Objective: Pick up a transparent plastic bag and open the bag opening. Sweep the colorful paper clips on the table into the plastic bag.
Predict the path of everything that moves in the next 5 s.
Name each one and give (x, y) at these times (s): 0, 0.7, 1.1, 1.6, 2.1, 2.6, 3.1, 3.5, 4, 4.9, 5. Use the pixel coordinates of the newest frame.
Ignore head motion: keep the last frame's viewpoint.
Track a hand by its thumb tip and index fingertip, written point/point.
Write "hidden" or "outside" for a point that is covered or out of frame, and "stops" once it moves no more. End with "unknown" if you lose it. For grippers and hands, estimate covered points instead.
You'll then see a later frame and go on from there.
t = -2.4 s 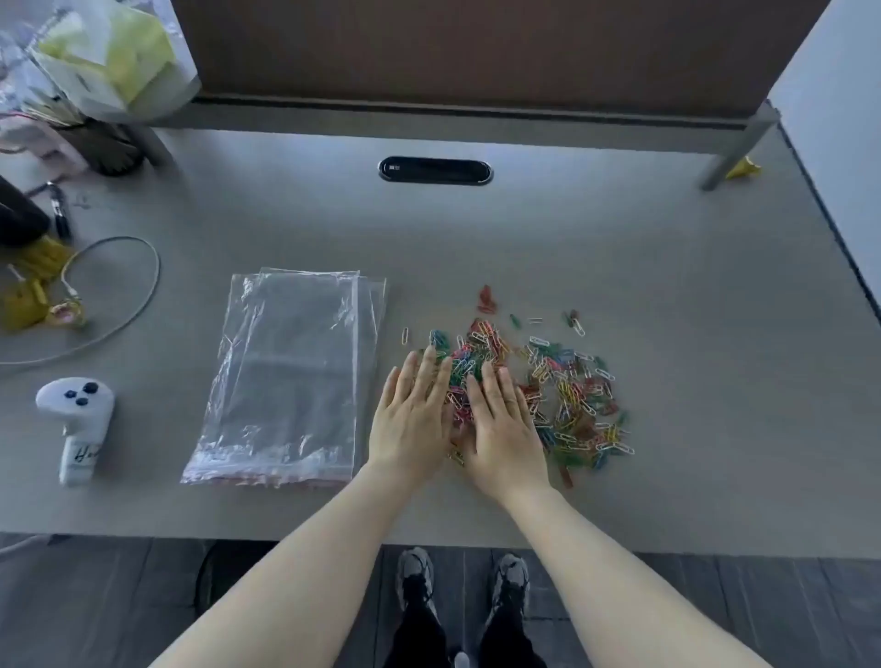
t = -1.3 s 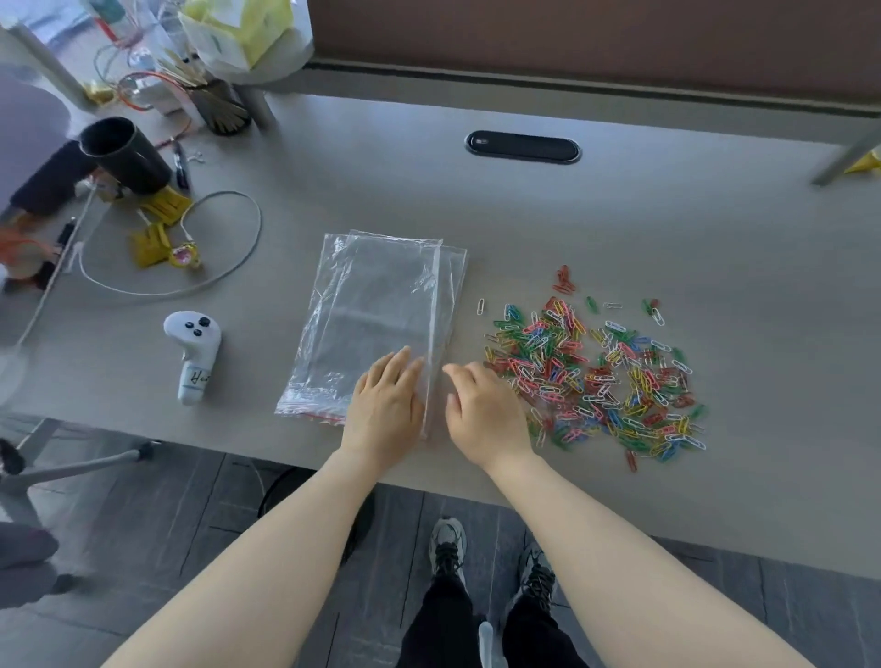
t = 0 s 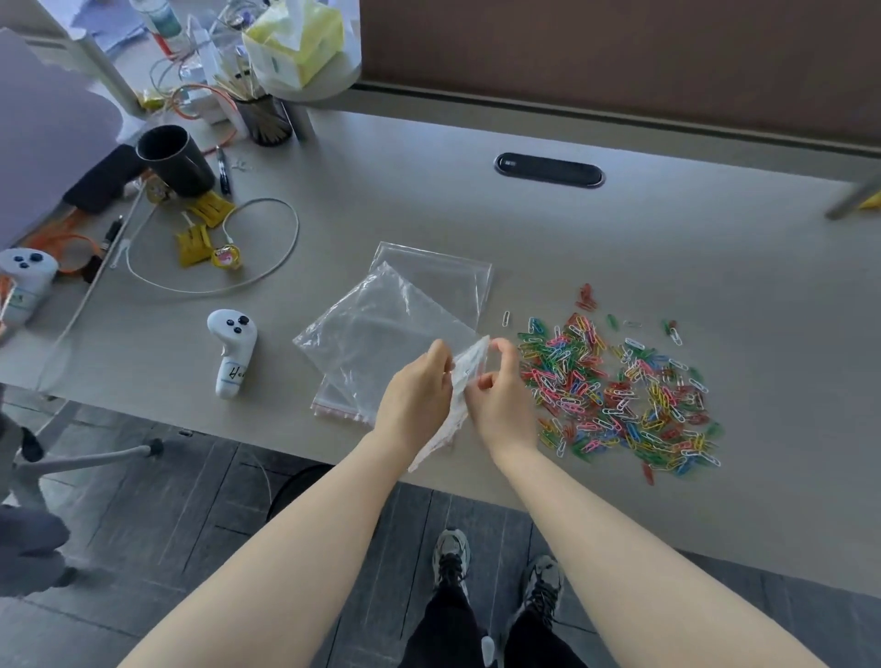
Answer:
transparent plastic bag: (388, 347) (434, 342) (454, 335) (469, 340) (508, 395) (490, 520) (496, 604) (502, 631) (528, 592) (571, 579) (573, 579)
left hand: (437, 375)/(438, 377) (429, 337)/(458, 309) (411, 309)/(455, 290) (427, 321)/(462, 302) (469, 398)/(495, 350) (460, 542)/(458, 476) (454, 612)/(444, 550) (461, 629)/(443, 568) (491, 607)/(479, 569) (537, 564)/(504, 511) (539, 565)/(507, 512)
right hand: (474, 379)/(492, 344) (524, 365)/(510, 357) (551, 345)/(525, 331) (549, 342)/(528, 314) (588, 364)/(582, 356) (549, 461)/(520, 426) (544, 533)/(501, 495) (547, 549)/(504, 521) (575, 500)/(546, 486) (589, 459)/(583, 410) (585, 465)/(577, 417)

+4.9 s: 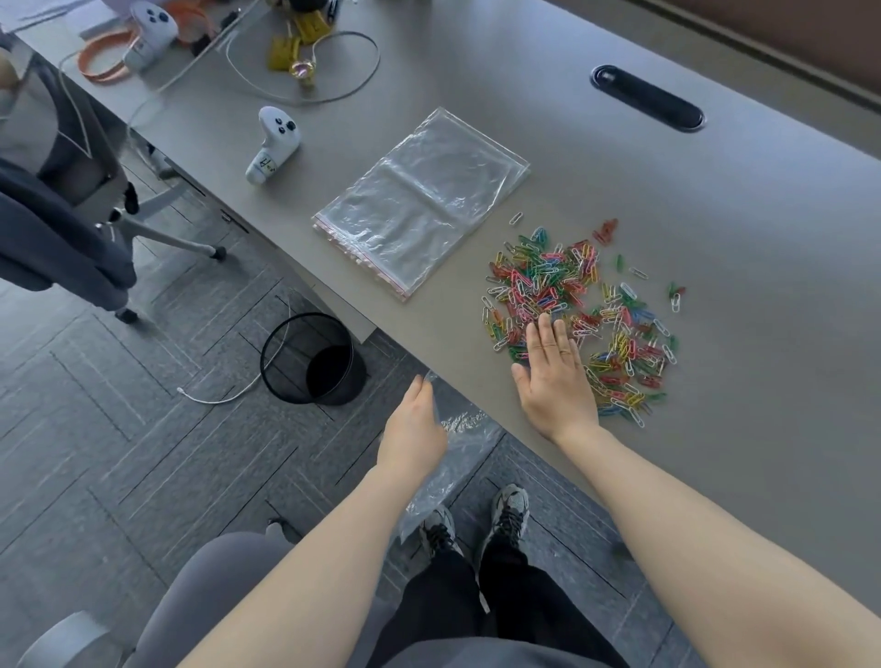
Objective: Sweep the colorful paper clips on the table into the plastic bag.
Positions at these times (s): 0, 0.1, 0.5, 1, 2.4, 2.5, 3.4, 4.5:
right hand: (517, 361)/(537, 321) (510, 364)/(527, 324) (520, 367)/(523, 326) (491, 391)/(497, 348) (490, 371)/(490, 325) (485, 371)/(485, 328) (486, 364)/(483, 320) (468, 390)/(452, 346)

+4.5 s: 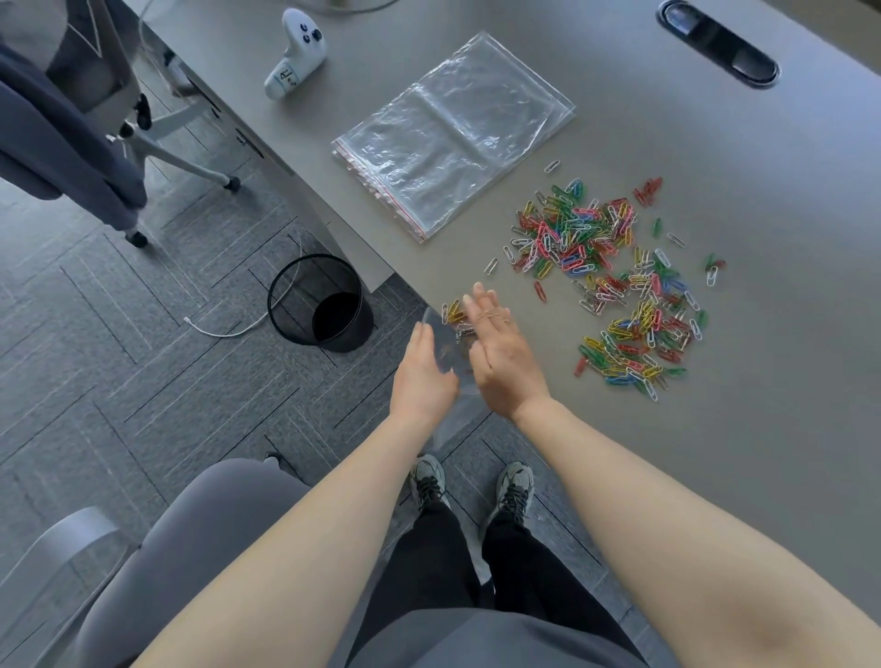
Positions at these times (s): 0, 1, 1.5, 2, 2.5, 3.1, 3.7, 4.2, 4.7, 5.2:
transparent plastic bag: (461, 393) (470, 386) (498, 414) (512, 424) (523, 451) (517, 452) (520, 441) (507, 439) (481, 415) (493, 409)
pile of colorful paper clips: (603, 282) (617, 280) (614, 275) (617, 288) (614, 291) (616, 294) (614, 286) (615, 281) (623, 276) (615, 267)
left hand: (448, 369)/(423, 318) (448, 386)/(434, 331) (473, 405)/(462, 349) (487, 420)/(480, 358) (501, 433)/(490, 371) (505, 428)/(489, 370) (497, 436)/(485, 366) (488, 425)/(477, 365) (483, 406)/(461, 351) (471, 411)/(456, 347)
right hand: (479, 342)/(467, 295) (540, 342)/(532, 289) (599, 364)/(622, 322) (561, 381)/(566, 336) (594, 413)/(607, 367) (544, 436)/(551, 386) (560, 375)/(575, 325) (530, 380)/(531, 334) (499, 410)/(483, 367) (559, 317)/(576, 266)

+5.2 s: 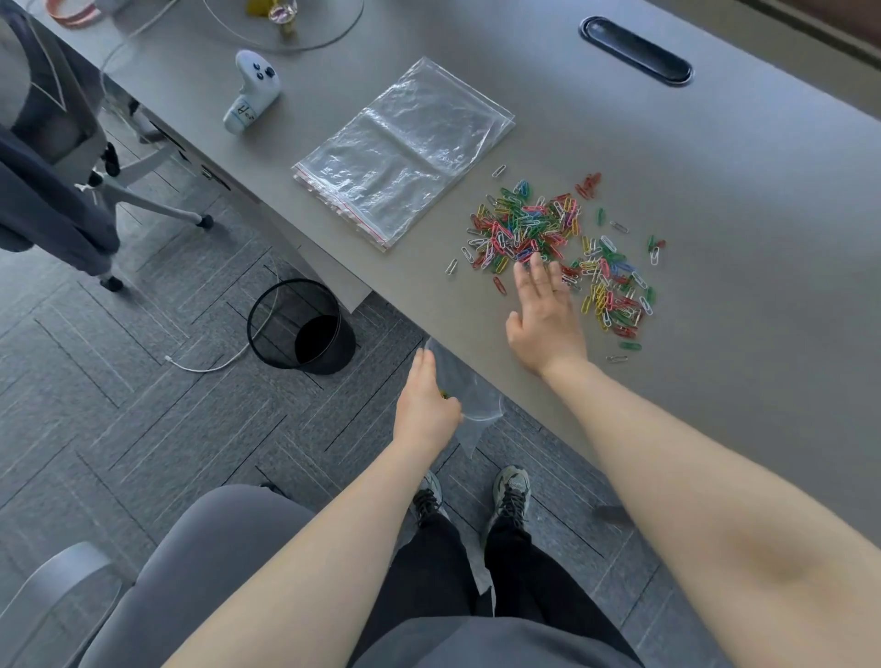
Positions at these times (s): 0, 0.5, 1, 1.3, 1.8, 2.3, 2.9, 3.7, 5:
transparent plastic bag: (467, 401) (462, 396) (457, 389) (458, 390) (461, 389) (456, 393) (455, 392) (452, 385) (440, 375)
left hand: (445, 405)/(425, 346) (442, 398)/(420, 342) (437, 395)/(414, 340) (439, 394)/(416, 338) (442, 392)/(421, 333) (441, 388)/(417, 334) (438, 377)/(414, 326) (432, 384)/(410, 324) (420, 371)/(398, 320)
right hand: (517, 307)/(527, 258) (492, 288)/(500, 251) (492, 290)/(494, 251) (475, 305)/(477, 268) (521, 331)/(528, 293) (475, 364)/(484, 320) (472, 382)/(476, 338) (460, 324)/(460, 282) (474, 258)/(481, 214)

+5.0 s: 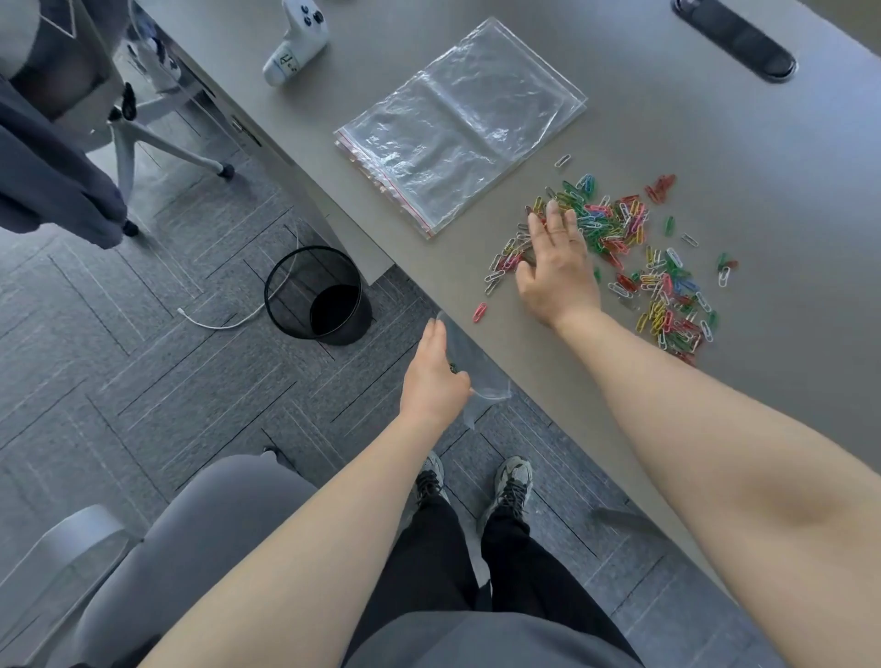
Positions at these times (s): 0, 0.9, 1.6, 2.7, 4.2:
pile of colorful paper clips: (613, 259) (628, 259) (632, 264) (635, 261) (640, 260)
left hand: (455, 373)/(436, 315) (454, 370)/(431, 310) (449, 361)/(426, 306) (444, 360)/(419, 305) (451, 377)/(431, 319)
right hand: (527, 258)/(540, 209) (477, 313)/(473, 281) (494, 328)/(495, 285) (481, 370)/(486, 326) (532, 348)/(526, 292)

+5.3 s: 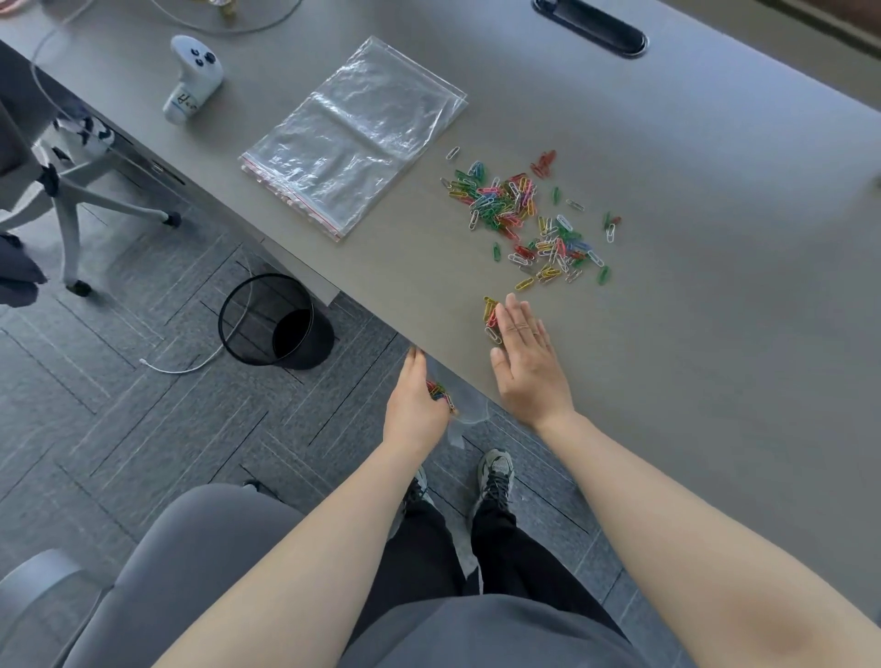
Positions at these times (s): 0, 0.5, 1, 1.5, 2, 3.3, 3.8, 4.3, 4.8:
transparent plastic bag: (457, 406) (456, 404) (449, 401) (450, 408) (447, 402) (431, 404) (437, 395) (442, 394) (444, 394)
pile of colorful paper clips: (526, 231) (522, 228) (514, 235) (515, 236) (517, 233) (518, 225) (518, 225) (518, 221) (502, 219)
left hand: (439, 403)/(422, 334) (438, 405)/(420, 339) (431, 399)/(412, 338) (437, 404)/(413, 343) (430, 393)/(411, 338) (417, 393)/(398, 335) (413, 396)/(397, 336) (421, 395)/(399, 339) (424, 394)/(405, 333)
right hand: (497, 347)/(504, 303) (474, 340)/(473, 302) (506, 360)/(508, 319) (467, 384)/(478, 337) (465, 353)/(460, 305) (440, 372)/(410, 339) (504, 326)/(505, 278) (534, 276)/(550, 235) (489, 321)/(488, 277)

